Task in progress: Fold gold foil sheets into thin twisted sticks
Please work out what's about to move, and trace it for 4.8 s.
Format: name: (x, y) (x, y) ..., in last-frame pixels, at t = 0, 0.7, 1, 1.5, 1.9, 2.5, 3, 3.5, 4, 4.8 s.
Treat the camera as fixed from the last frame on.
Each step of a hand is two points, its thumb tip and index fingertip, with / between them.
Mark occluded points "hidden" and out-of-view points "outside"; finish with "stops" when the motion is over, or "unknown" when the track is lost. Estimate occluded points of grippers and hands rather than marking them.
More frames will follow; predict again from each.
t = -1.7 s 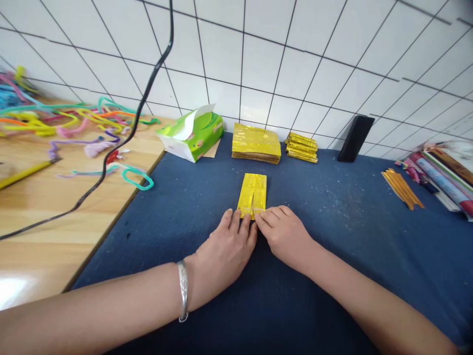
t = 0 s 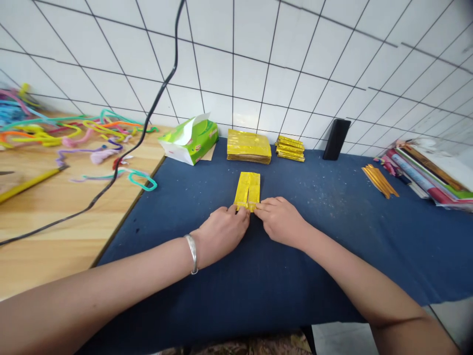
folded gold foil sheet: (248, 192) (262, 196) (260, 195) (252, 207) (249, 207) (247, 196) (246, 193) (245, 190) stops
left hand: (239, 224)/(248, 218) (248, 211)/(245, 206) (240, 201)/(243, 197) (231, 192)/(243, 193) (229, 195)/(241, 194) (232, 203)/(242, 190) (234, 207)/(241, 201) (242, 215)/(244, 212) (242, 206)/(244, 208) (240, 201)/(237, 206)
right hand: (264, 218)/(255, 213) (280, 191)/(272, 187) (278, 192)/(271, 186) (273, 208)/(255, 195) (268, 210)/(254, 207) (266, 205)/(252, 196) (261, 207)/(255, 206) (261, 206)/(255, 206) (260, 202)/(256, 204) (258, 201)/(261, 204)

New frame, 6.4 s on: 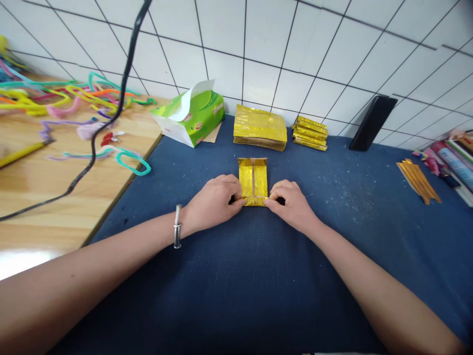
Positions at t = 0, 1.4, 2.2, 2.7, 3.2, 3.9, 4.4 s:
folded gold foil sheet: (253, 182) (250, 182) (250, 183) (250, 183) (250, 182) (244, 183) (239, 191)
left hand: (244, 200)/(236, 203) (244, 200)/(237, 204) (241, 203)/(233, 204) (240, 207)/(249, 208) (240, 220)/(246, 218) (242, 231)/(253, 227) (217, 169)/(222, 161)
right hand: (267, 202)/(273, 206) (266, 203)/(270, 201) (265, 202)/(270, 204) (264, 203)/(272, 203) (256, 222)/(250, 204) (258, 221)/(253, 204) (264, 216)/(256, 206)

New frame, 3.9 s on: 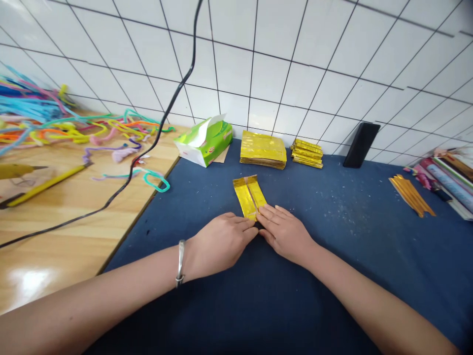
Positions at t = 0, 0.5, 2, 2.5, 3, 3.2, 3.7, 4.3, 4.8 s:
left hand: (249, 241)/(258, 237) (227, 186)/(231, 180) (233, 209)/(248, 204) (236, 210)/(249, 207) (237, 208)/(245, 207) (238, 209)/(245, 206) (239, 203)/(244, 206) (242, 200)/(240, 205) (241, 201)/(237, 201)
right hand: (262, 232)/(257, 217) (268, 228)/(260, 219) (274, 221)/(268, 216) (278, 217)/(272, 215) (278, 214)/(273, 213) (278, 212)/(274, 213) (279, 212)/(275, 214) (279, 209)/(280, 214) (276, 209)/(280, 213)

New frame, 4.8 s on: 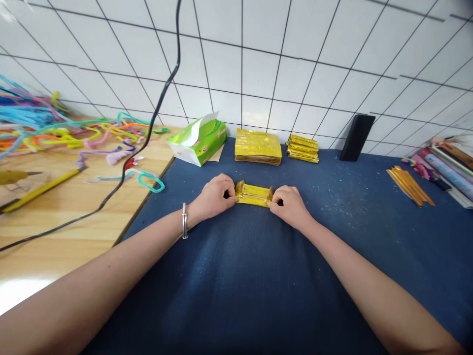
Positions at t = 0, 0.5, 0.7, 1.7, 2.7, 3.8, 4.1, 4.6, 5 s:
left hand: (236, 197)/(232, 198) (235, 200)/(248, 204) (238, 206)/(248, 207) (222, 199)/(236, 206) (233, 202)/(243, 200) (236, 207)/(242, 206) (236, 206)/(243, 206) (239, 194)/(244, 194) (241, 192)/(244, 194)
right hand: (271, 204)/(276, 208) (271, 203)/(264, 204) (265, 208)/(255, 205) (283, 208)/(266, 209) (280, 210)/(268, 210) (275, 208)/(267, 206) (275, 207)/(268, 206) (277, 194)/(270, 195) (275, 194)/(269, 195)

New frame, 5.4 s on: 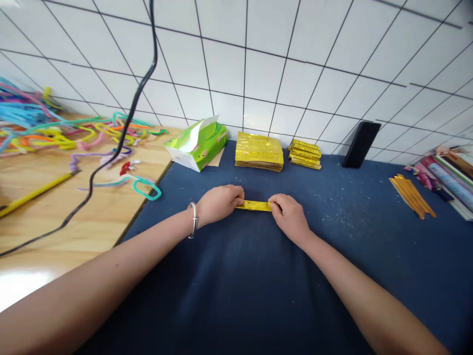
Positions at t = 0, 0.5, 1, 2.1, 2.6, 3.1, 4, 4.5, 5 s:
folded gold foil sheet: (255, 205) (255, 206) (255, 205) (260, 213) (264, 208) (265, 215) (267, 213) (265, 209) (264, 205)
left hand: (242, 200)/(241, 203) (243, 201)/(239, 200) (243, 200)/(240, 201) (253, 212)/(255, 208) (258, 210)/(254, 213) (263, 217)/(256, 221) (260, 221)/(256, 221) (254, 215)/(254, 211) (252, 209)/(250, 202)
right hand: (275, 204)/(270, 206) (275, 204)/(270, 206) (274, 203)/(271, 203) (277, 211)/(270, 210) (268, 215)/(270, 203) (269, 217)/(268, 221) (268, 222)/(270, 212) (275, 214)/(277, 208) (275, 212)/(276, 206)

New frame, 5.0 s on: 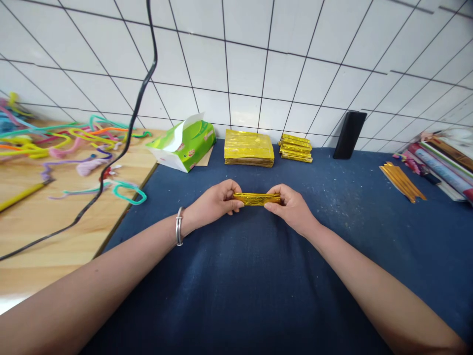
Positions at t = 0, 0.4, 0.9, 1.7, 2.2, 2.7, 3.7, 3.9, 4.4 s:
left hand: (243, 205)/(241, 198) (250, 208)/(243, 198) (248, 206)/(239, 197) (240, 202)/(232, 194) (235, 201)/(229, 194) (234, 198)/(229, 192) (231, 194)/(233, 197) (228, 200)/(230, 202) (227, 205)/(229, 206)
right hand: (267, 206)/(269, 199) (259, 209)/(262, 190) (266, 204)/(270, 192) (268, 202)/(268, 190) (267, 205)/(266, 192) (269, 205)/(269, 192) (271, 203)/(262, 201) (268, 207)/(259, 205) (266, 206)/(262, 208)

